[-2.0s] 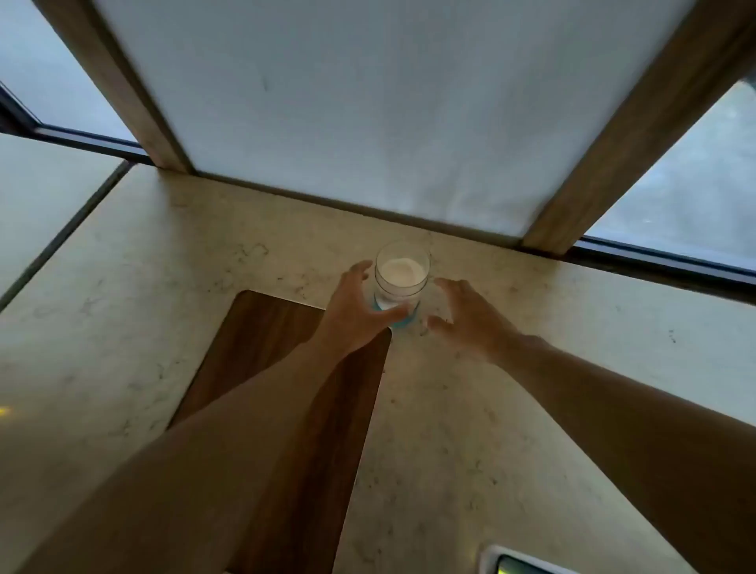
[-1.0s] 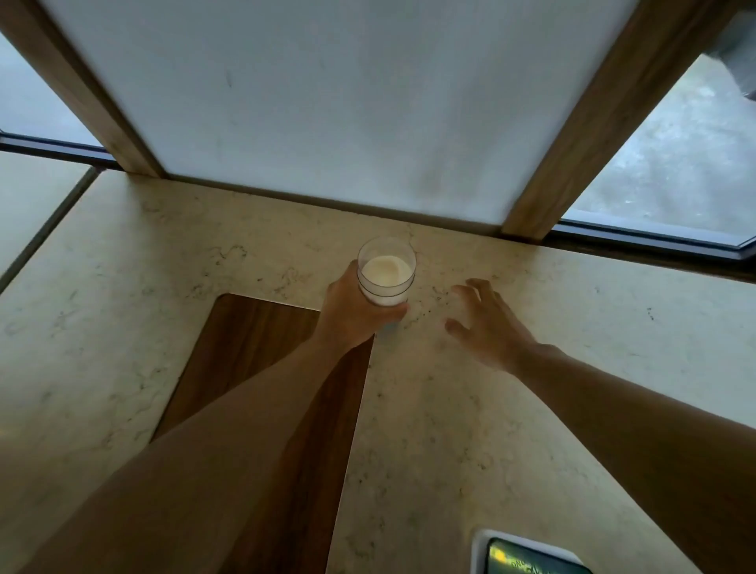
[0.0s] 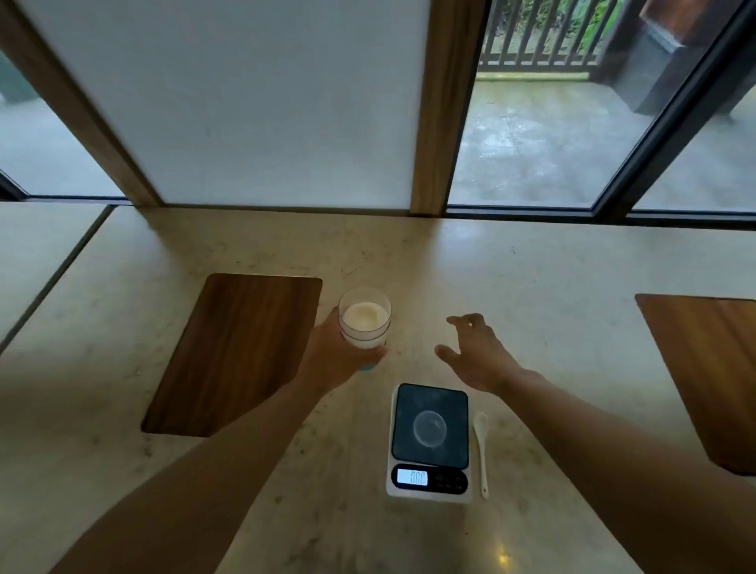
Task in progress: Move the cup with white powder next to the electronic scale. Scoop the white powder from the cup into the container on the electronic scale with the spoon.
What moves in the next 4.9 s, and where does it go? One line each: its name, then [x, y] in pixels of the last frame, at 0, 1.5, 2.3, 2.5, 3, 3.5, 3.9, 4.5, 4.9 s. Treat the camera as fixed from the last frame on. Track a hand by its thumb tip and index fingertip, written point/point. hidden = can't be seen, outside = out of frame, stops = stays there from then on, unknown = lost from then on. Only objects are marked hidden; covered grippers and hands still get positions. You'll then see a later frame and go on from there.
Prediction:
clear cup with blue base holding white powder: [365, 324] [370, 428] [372, 410] [378, 411] [383, 417] [381, 419] [380, 424] [379, 427] [378, 421]
white plastic spoon: [482, 450] [482, 437] [410, 368] [407, 401] [405, 402] [403, 412] [401, 418] [402, 422] [401, 415]
left hand: [389, 350]/[362, 310] [397, 458]/[365, 405] [399, 442]/[366, 391] [401, 439]/[374, 392] [401, 442]/[383, 394] [401, 445]/[379, 393] [397, 451]/[378, 400] stops
right hand: [436, 347]/[451, 319] [489, 482]/[498, 498] [462, 400]/[458, 405] [446, 417]/[444, 420] [435, 413]/[434, 414] [435, 409]/[435, 421] [430, 417]/[438, 438] [430, 420]/[438, 443] [435, 414]/[430, 436]

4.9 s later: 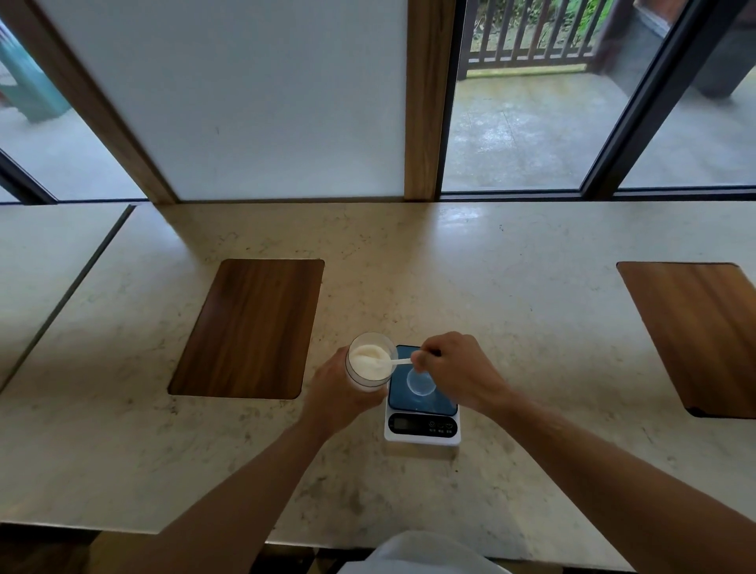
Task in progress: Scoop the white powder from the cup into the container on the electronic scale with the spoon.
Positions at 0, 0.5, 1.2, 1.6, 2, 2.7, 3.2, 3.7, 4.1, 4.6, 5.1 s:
clear cup with blue base holding white powder: [370, 362] [372, 359] [357, 364] [355, 368] [350, 370] [359, 369] [365, 370] [370, 370] [369, 370] [370, 372] [372, 378]
white plastic spoon: [392, 362] [398, 351] [431, 361] [440, 380] [439, 381] [438, 378] [441, 373] [440, 372] [409, 339] [390, 360] [387, 371]
left hand: [389, 388]/[371, 347] [392, 385]/[370, 345] [380, 390]/[356, 352] [376, 396]/[351, 356] [373, 398]/[344, 358] [380, 397]/[354, 358] [384, 399]/[360, 360] [389, 397]/[369, 358] [388, 397]/[372, 360] [387, 397]/[372, 361] [389, 404]/[374, 365]
right hand: [417, 350]/[413, 369] [431, 342]/[429, 360] [469, 358]/[464, 377] [473, 376]/[470, 396] [470, 377]/[466, 395] [462, 372]/[463, 387] [465, 371]/[470, 384] [467, 376]/[471, 388] [450, 340]/[446, 352] [412, 362]/[415, 363] [408, 367]/[408, 370]

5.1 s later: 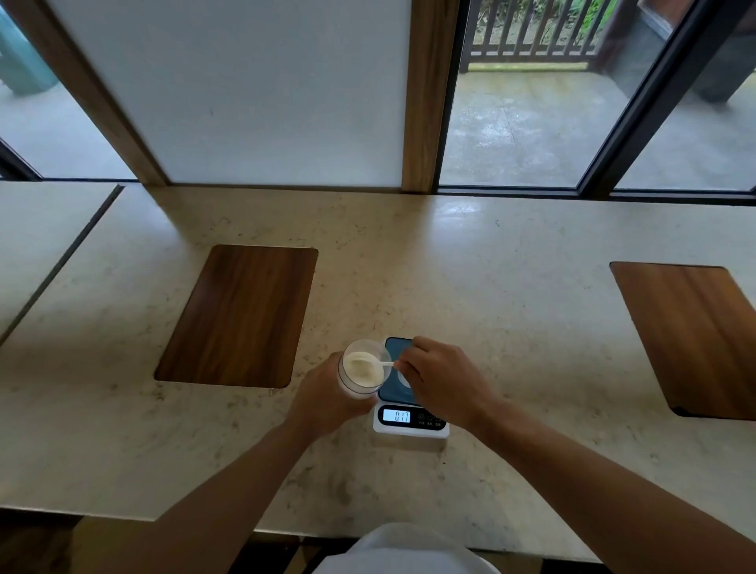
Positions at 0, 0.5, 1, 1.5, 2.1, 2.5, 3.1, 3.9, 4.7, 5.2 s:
white plastic spoon: [378, 362] [387, 372] [388, 369] [391, 363] [400, 348] [416, 348] [429, 369] [429, 368] [434, 360] [437, 364]
right hand: [399, 359]/[400, 362] [406, 360]/[409, 380] [403, 358]/[401, 375] [415, 351]/[413, 362] [438, 339]/[434, 356] [452, 339]/[445, 357] [460, 365]/[455, 381] [454, 361]/[454, 376] [458, 369]/[462, 376] [464, 368]/[469, 379]

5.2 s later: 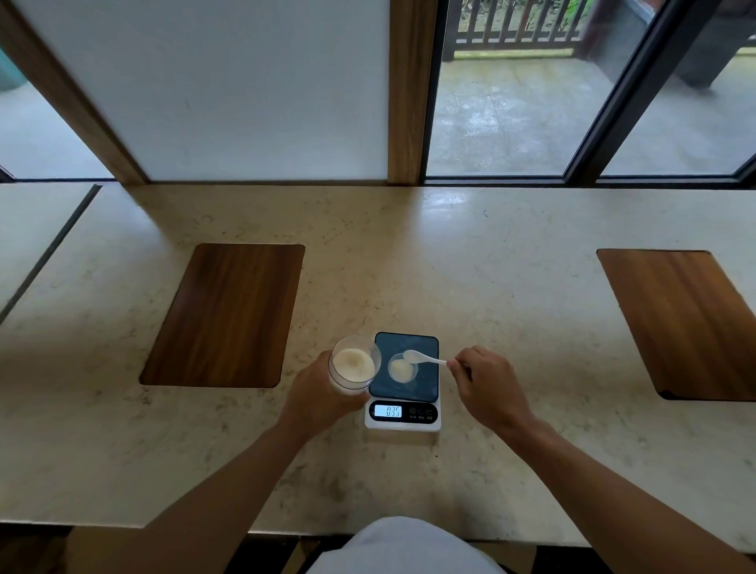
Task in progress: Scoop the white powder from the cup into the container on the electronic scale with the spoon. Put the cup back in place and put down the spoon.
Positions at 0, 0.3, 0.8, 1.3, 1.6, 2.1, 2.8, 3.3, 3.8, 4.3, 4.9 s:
clear cup with blue base holding white powder: [353, 366] [355, 368] [352, 368] [341, 353] [333, 336] [315, 270] [297, 203] [287, 198] stops
white plastic spoon: [426, 359] [422, 363] [420, 368] [427, 334] [407, 312] [376, 275] [338, 216] [337, 216] [337, 212] [371, 227] [445, 312]
left hand: [373, 396]/[356, 356] [373, 397]/[357, 357] [371, 398]/[354, 357] [362, 381]/[338, 345] [353, 362]/[330, 326] [334, 292]/[313, 257] [315, 216]/[292, 195] [305, 206]/[282, 191] [306, 221]/[279, 193] [335, 242]/[297, 218] [381, 347]/[345, 295]
right hand: [453, 361]/[458, 372] [451, 364]/[455, 376] [444, 370]/[448, 378] [456, 355]/[443, 364] [429, 337]/[413, 342] [384, 297]/[374, 301] [340, 232]/[336, 238] [339, 231]/[335, 235] [342, 230]/[337, 233] [377, 249]/[371, 250] [445, 339]/[442, 339]

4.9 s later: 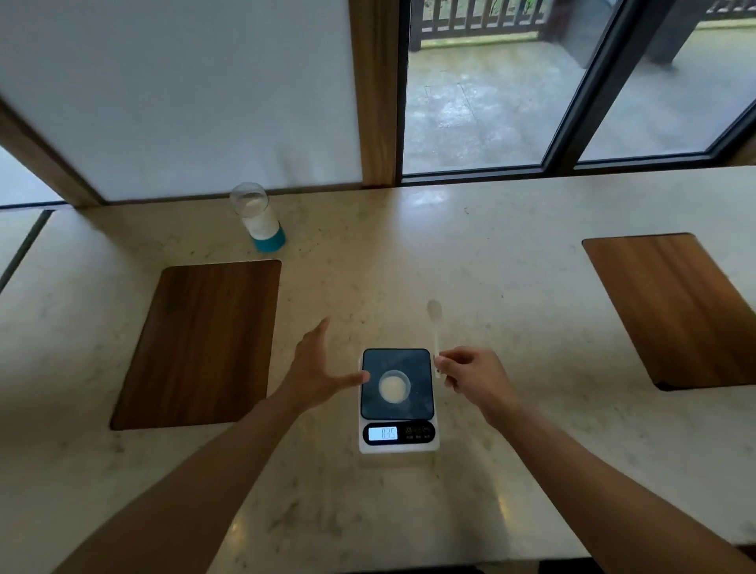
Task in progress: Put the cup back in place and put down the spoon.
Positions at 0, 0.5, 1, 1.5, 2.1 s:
white plastic spoon: [436, 329] [460, 396] [448, 402] stops
left hand: [372, 374]/[328, 318] [393, 452]/[352, 384] [409, 462]/[384, 394] [407, 468]/[382, 397] [395, 469]/[367, 399]
right hand: [439, 357]/[435, 359] [462, 423]/[465, 429] [454, 427]/[457, 445] [448, 428]/[453, 447] [447, 428]/[453, 448]

